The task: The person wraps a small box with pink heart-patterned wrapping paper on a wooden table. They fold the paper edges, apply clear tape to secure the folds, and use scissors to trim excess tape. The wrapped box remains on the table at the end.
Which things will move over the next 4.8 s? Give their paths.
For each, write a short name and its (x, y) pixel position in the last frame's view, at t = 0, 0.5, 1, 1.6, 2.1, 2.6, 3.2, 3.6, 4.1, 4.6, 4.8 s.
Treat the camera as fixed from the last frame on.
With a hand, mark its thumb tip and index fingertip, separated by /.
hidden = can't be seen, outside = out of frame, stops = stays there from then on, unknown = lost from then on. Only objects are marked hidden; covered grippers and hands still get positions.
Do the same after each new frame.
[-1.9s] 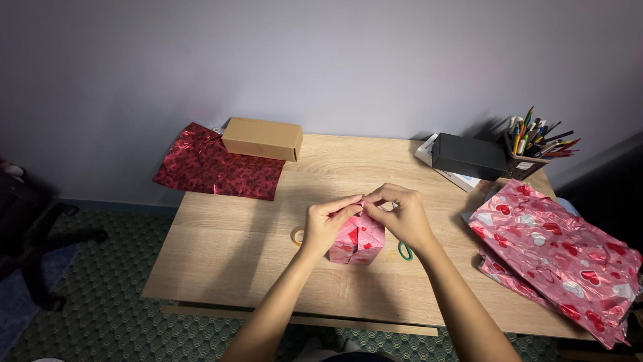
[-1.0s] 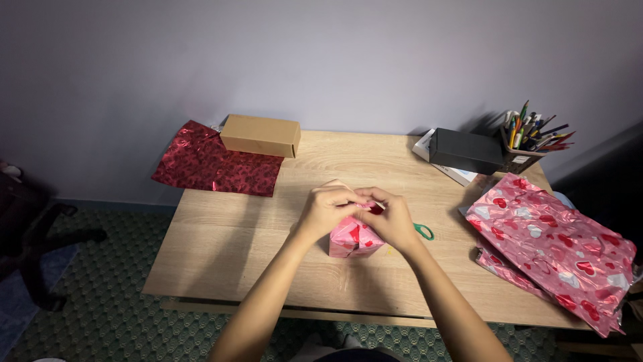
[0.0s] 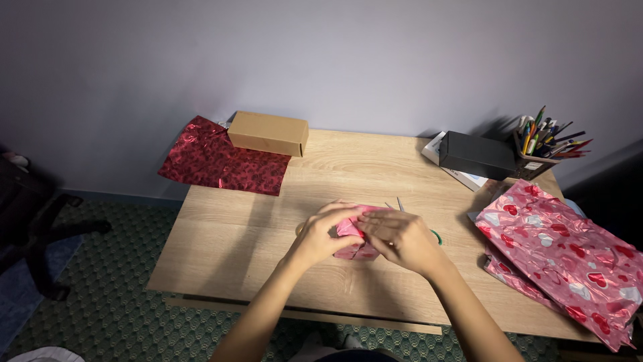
left hand: (359, 242)/(359, 212) (360, 242)/(360, 230) (359, 239)/(359, 226) (362, 235)/(363, 228) (364, 241)/(359, 231) (309, 250)/(304, 218) (316, 232)/(308, 203) (358, 239)/(352, 231) (356, 242)/(361, 235) (363, 243)/(359, 230) (361, 241)/(361, 238)
right hand: (368, 236)/(360, 226) (370, 248)/(365, 233) (366, 247)/(367, 230) (361, 248)/(365, 231) (365, 240)/(369, 232) (381, 242)/(369, 235) (367, 242)/(364, 222) (375, 234)/(364, 216) (370, 216)/(364, 211) (372, 233)/(363, 225) (367, 243)/(361, 231)

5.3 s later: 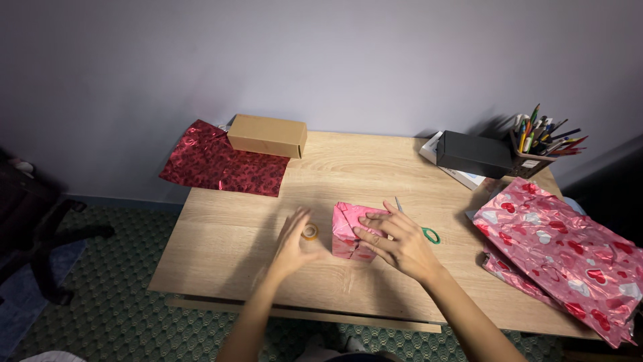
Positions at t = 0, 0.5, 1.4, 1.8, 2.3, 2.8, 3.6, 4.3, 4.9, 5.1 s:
small yellow tape roll: (309, 231) (311, 230) (370, 186) (373, 192) (372, 190) (375, 193) (377, 209) (375, 212) (376, 209) (379, 206)
left hand: (324, 255)/(309, 211) (314, 237)/(314, 221) (370, 201)/(367, 180) (378, 216)/(369, 178) (376, 215)/(375, 183) (382, 220)/(377, 185) (387, 230)/(387, 195) stops
right hand: (365, 248)/(353, 231) (363, 245)/(355, 231) (390, 211)/(388, 203) (379, 204)/(383, 192) (380, 212)/(380, 187) (385, 214)/(387, 194) (391, 214)/(389, 204) (390, 226)/(392, 213) (394, 218)/(389, 208) (396, 222)/(389, 205)

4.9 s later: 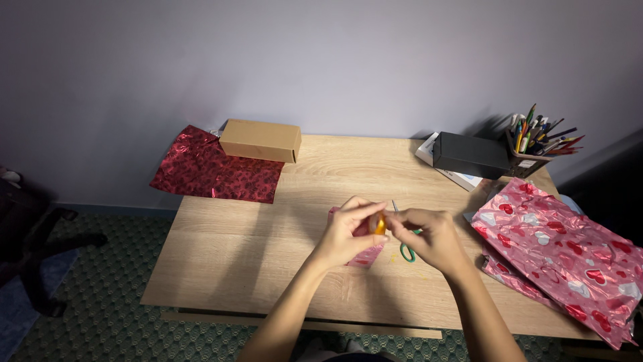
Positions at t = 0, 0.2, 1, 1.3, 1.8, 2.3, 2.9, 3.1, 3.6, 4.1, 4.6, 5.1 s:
left hand: (386, 240)/(388, 203) (383, 239)/(387, 201) (384, 243)/(388, 206) (384, 245)/(390, 209) (384, 240)/(387, 205) (387, 238)/(386, 205) (380, 237)/(366, 232) (377, 234)/(365, 231) (377, 224)/(374, 206) (380, 224)/(377, 203) (382, 241)/(383, 213) (382, 236)/(379, 215)
right hand: (394, 225)/(388, 216) (395, 230)/(388, 212) (395, 233)/(391, 221) (394, 230)/(392, 222) (396, 231)/(392, 221) (396, 225)/(397, 218) (394, 212)/(393, 217) (396, 212)/(394, 215) (394, 205)/(414, 199) (396, 194)/(419, 187) (401, 190)/(425, 183) (396, 189)/(415, 182)

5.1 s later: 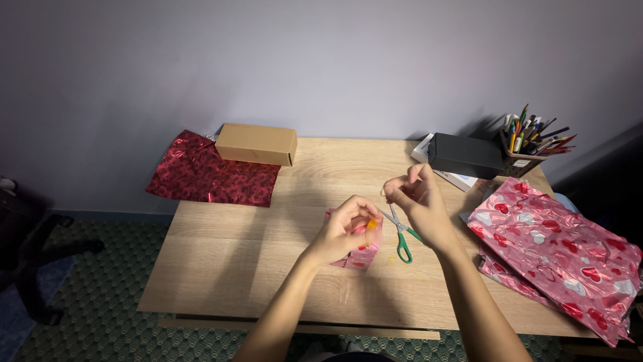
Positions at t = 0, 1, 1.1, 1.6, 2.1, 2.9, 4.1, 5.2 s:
small yellow tape roll: (367, 226) (370, 237) (370, 237) (370, 238) (370, 236) (368, 235) (372, 242) (372, 244)
green-handled scissors: (401, 230) (401, 230) (401, 230) (401, 230) (411, 232) (450, 229) (441, 282) (430, 263)
left hand: (378, 237)/(375, 216) (383, 240)/(383, 198) (383, 241)/(384, 197) (382, 244)/(381, 196) (383, 242)/(380, 194) (380, 238)/(376, 192) (385, 253)/(390, 202) (386, 254)/(388, 195)
right hand: (391, 190)/(410, 183) (401, 184)/(407, 176) (404, 180)/(408, 175) (411, 219)/(421, 204) (406, 247)/(418, 247) (432, 224)/(430, 221) (447, 267)/(434, 256) (439, 266)/(442, 263)

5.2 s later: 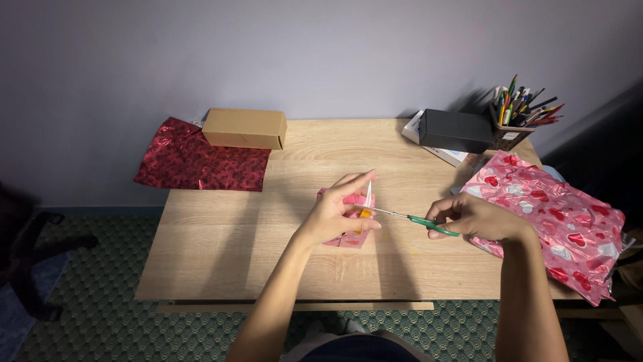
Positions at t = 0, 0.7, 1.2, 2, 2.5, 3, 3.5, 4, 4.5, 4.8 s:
small yellow tape roll: (362, 219) (361, 220) (363, 221) (361, 222) (359, 222) (358, 222) (359, 223) (358, 222) (281, 224) (279, 226)
green-handled scissors: (412, 218) (408, 207) (383, 217) stops
piece of clear tape: (369, 190) (361, 169) (364, 169) (363, 174) (364, 174) (370, 181) (381, 177) (377, 173) (377, 181) (375, 179)
left hand: (376, 229)/(376, 170) (374, 228)/(361, 154) (378, 230)/(367, 157) (376, 229)/(367, 160) (373, 227)/(364, 159) (372, 221)/(368, 167) (373, 226)/(346, 151) (372, 224)/(319, 145) (290, 212)/(265, 186) (291, 219)/(283, 208)
right hand: (428, 238)/(431, 235) (409, 227)/(423, 222) (397, 188)/(397, 183) (371, 181)/(370, 184) (375, 182)/(370, 185) (378, 186)/(375, 190) (388, 172)/(385, 177) (384, 173)/(381, 181) (381, 179)/(377, 188) (379, 178)/(374, 186)

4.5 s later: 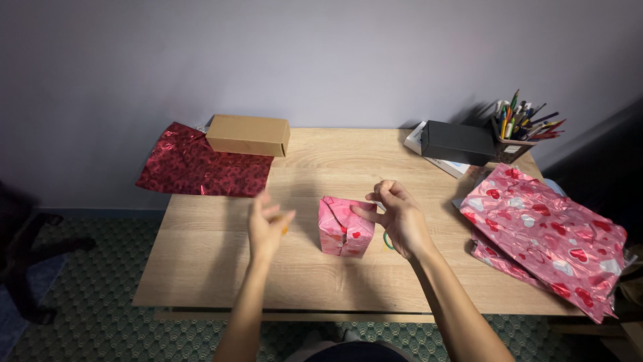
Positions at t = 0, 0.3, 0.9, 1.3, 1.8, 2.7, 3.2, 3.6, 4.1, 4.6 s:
piece of clear tape: (380, 188) (378, 187) (357, 196) (352, 201) (344, 207) (348, 208) (340, 213) (334, 217) (334, 223) (336, 224)
left hand: (293, 216)/(268, 190) (293, 223)/(286, 213) (348, 182)/(348, 200) (347, 197)/(341, 196) (331, 196)/(332, 193) (336, 205)/(335, 202) (327, 212)/(326, 209) (323, 218)/(321, 215) (327, 223)/(324, 222) (329, 226)/(325, 228)
right hand: (384, 186)/(380, 195) (382, 185)/(377, 194) (365, 204)/(366, 198) (358, 217)/(356, 197) (348, 215)/(359, 200) (358, 210)/(357, 212) (353, 212)/(357, 216) (347, 213)/(354, 212) (344, 219)/(353, 217) (345, 221)/(355, 217)

